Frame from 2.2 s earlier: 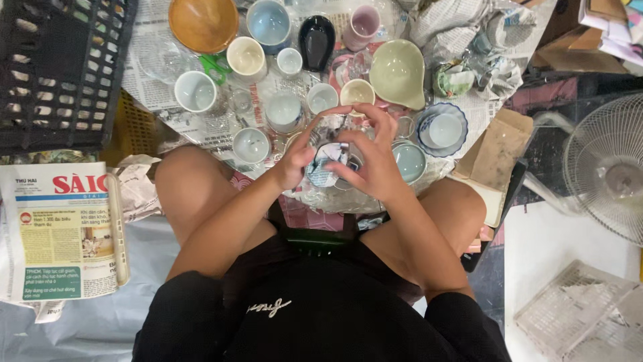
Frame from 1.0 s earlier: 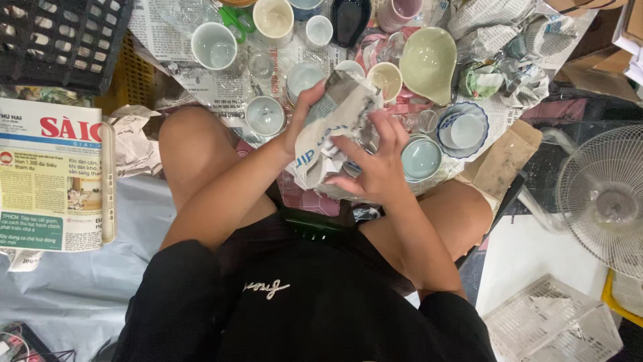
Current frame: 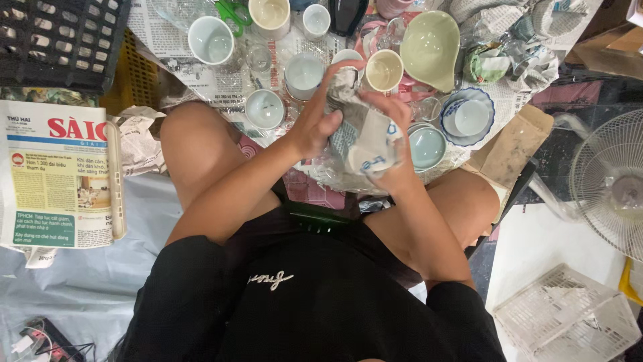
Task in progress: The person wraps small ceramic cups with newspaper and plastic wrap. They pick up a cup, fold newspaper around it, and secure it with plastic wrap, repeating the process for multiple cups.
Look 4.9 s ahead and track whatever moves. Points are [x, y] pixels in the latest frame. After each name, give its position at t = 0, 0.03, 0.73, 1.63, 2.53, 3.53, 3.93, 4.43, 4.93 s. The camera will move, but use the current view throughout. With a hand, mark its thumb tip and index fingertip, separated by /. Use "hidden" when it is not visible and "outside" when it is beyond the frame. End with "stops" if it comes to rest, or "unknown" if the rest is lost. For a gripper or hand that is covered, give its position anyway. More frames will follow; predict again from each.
newspaper sheet with blue headline: [364, 131] [361, 130] [358, 142] [309, 64] [333, 88] [339, 118] [338, 143] [381, 64] [348, 68]
small white plate with red and blue motif: hidden hidden hidden [410, 128] [437, 54] [458, 53] stops
left hand: [334, 115]/[356, 65] [334, 114]/[357, 65] [340, 114]/[376, 103] [296, 79]/[310, 53] [309, 80]/[338, 74] [308, 79]/[352, 85] [369, 131]/[371, 89] [334, 91]/[341, 99] [328, 72]/[334, 77]
right hand: [353, 153]/[362, 110] [353, 157]/[363, 110] [351, 167]/[370, 130] [454, 129]/[445, 128] [436, 58]/[443, 54] [396, 117]/[409, 76] [346, 157]/[376, 96] [406, 99]/[462, 73] [379, 128]/[385, 112]

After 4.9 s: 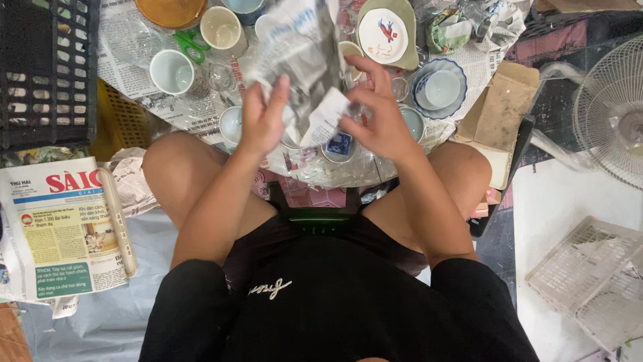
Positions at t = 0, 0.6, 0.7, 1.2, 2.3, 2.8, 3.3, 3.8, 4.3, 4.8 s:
newspaper sheet with blue headline: [301, 70] [319, 84] [339, 94] [315, 93] [302, 109] [280, 107] [287, 101] [306, 120] [334, 123] [325, 119]
left hand: [282, 79]/[291, 82] [298, 105]/[301, 108] [314, 117]/[316, 119] [275, 85]/[276, 87] [283, 94]/[272, 66] [266, 88]/[254, 61] [257, 79]/[243, 54] [275, 97]/[279, 75] [282, 107]/[288, 90] [264, 99]/[280, 93]
right hand: [343, 120]/[344, 105] [338, 121]/[353, 76] [339, 124]/[353, 81] [362, 93]/[359, 82] [350, 116]/[359, 59] [336, 107]/[348, 62] [369, 82]/[366, 86] [361, 100]/[360, 68] [384, 87]/[386, 86] [404, 94]/[386, 99]

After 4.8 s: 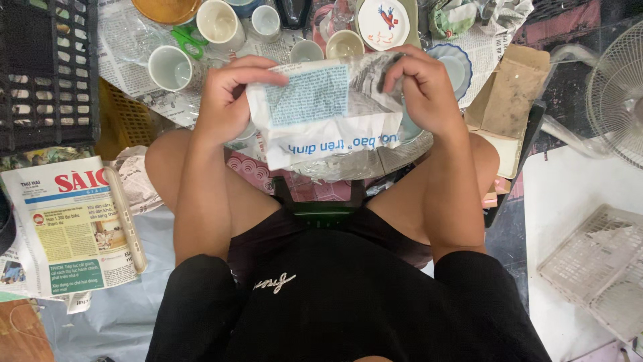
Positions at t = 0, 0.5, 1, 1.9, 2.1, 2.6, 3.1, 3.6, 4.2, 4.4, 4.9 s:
newspaper sheet with blue headline: [327, 111] [321, 90] [321, 120] [330, 134] [325, 134] [312, 84] [319, 108] [329, 109] [318, 112] [315, 114] [324, 130]
left hand: [263, 91]/[279, 85] [266, 77]/[244, 35] [308, 111]/[303, 94] [320, 133]/[306, 121] [317, 125]/[305, 122] [296, 81]/[292, 79] [290, 91]/[294, 73] [275, 99]/[297, 101] [308, 106]/[304, 97] [304, 100]/[301, 92] [311, 121]/[305, 114]
right hand: [408, 82]/[389, 88] [376, 74]/[409, 65] [357, 115]/[377, 79] [363, 87]/[362, 79] [369, 84]/[367, 71] [339, 111]/[341, 79] [346, 93]/[346, 73] [376, 76]/[359, 77] [332, 109]/[344, 62] [336, 97]/[337, 87] [341, 100]/[341, 92]

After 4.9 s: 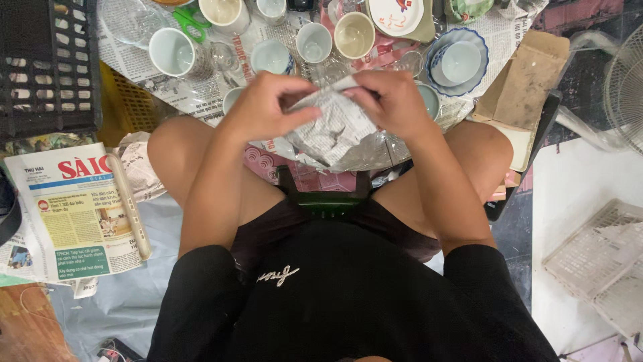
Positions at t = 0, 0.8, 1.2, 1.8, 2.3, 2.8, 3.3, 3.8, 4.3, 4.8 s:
newspaper sheet with blue headline: [330, 121] [325, 70] [340, 87] [332, 91] [337, 95] [343, 95] [333, 105] [332, 88] [326, 86] [306, 99]
left hand: [316, 111]/[310, 103] [306, 73]/[311, 71] [297, 78]/[308, 76] [303, 79]/[313, 65] [323, 84]/[321, 75] [335, 90]/[325, 94] [312, 93]/[318, 94] [310, 91]/[319, 83] [314, 84]/[316, 70] [287, 99]/[284, 83]
right hand: [348, 89]/[348, 80] [352, 79]/[351, 54] [371, 72]/[365, 60] [352, 79]/[357, 70] [344, 85]/[347, 73] [351, 96]/[358, 60] [358, 97]/[347, 90] [344, 91]/[347, 74] [345, 84]/[342, 73] [334, 92]/[325, 64]

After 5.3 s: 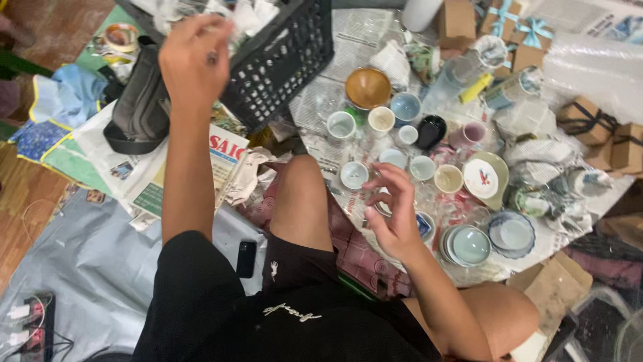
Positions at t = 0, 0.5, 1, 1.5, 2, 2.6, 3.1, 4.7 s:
left hand: [219, 44]/[230, 32] [242, 34]/[229, 55] unknown
right hand: [368, 208]/[386, 173] [329, 223]/[333, 192] [344, 220]/[345, 195] [352, 236]/[348, 221] [300, 252]/[293, 241] [258, 244]/[237, 255] [259, 246]/[236, 253] [341, 267]/[361, 227]

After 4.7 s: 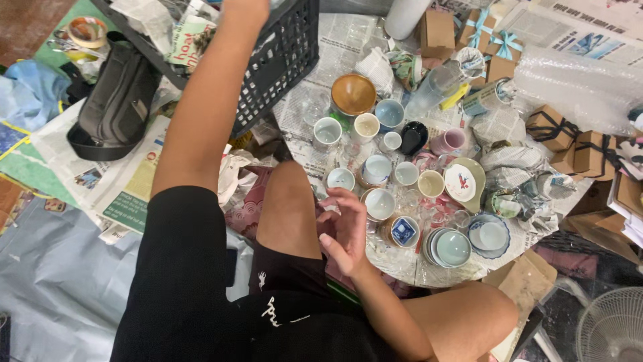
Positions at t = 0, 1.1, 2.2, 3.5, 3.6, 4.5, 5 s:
crumpled black-and-white newspaper piece: [377, 70] [377, 70] [389, 18] [340, 228] [346, 226] [334, 236] [316, 205]
left hand: [297, 17]/[287, 15] [358, 33]/[351, 15] [385, 17]/[376, 0] [333, 236]/[341, 228] [333, 227]/[341, 221] [323, 228]/[328, 216] [349, 254]/[350, 229]
right hand: [322, 238]/[341, 200] [348, 210]/[365, 173] [353, 200]/[366, 176] [350, 245]/[365, 235] [355, 245]/[368, 229] [389, 243]/[365, 224] [376, 243]/[352, 229]

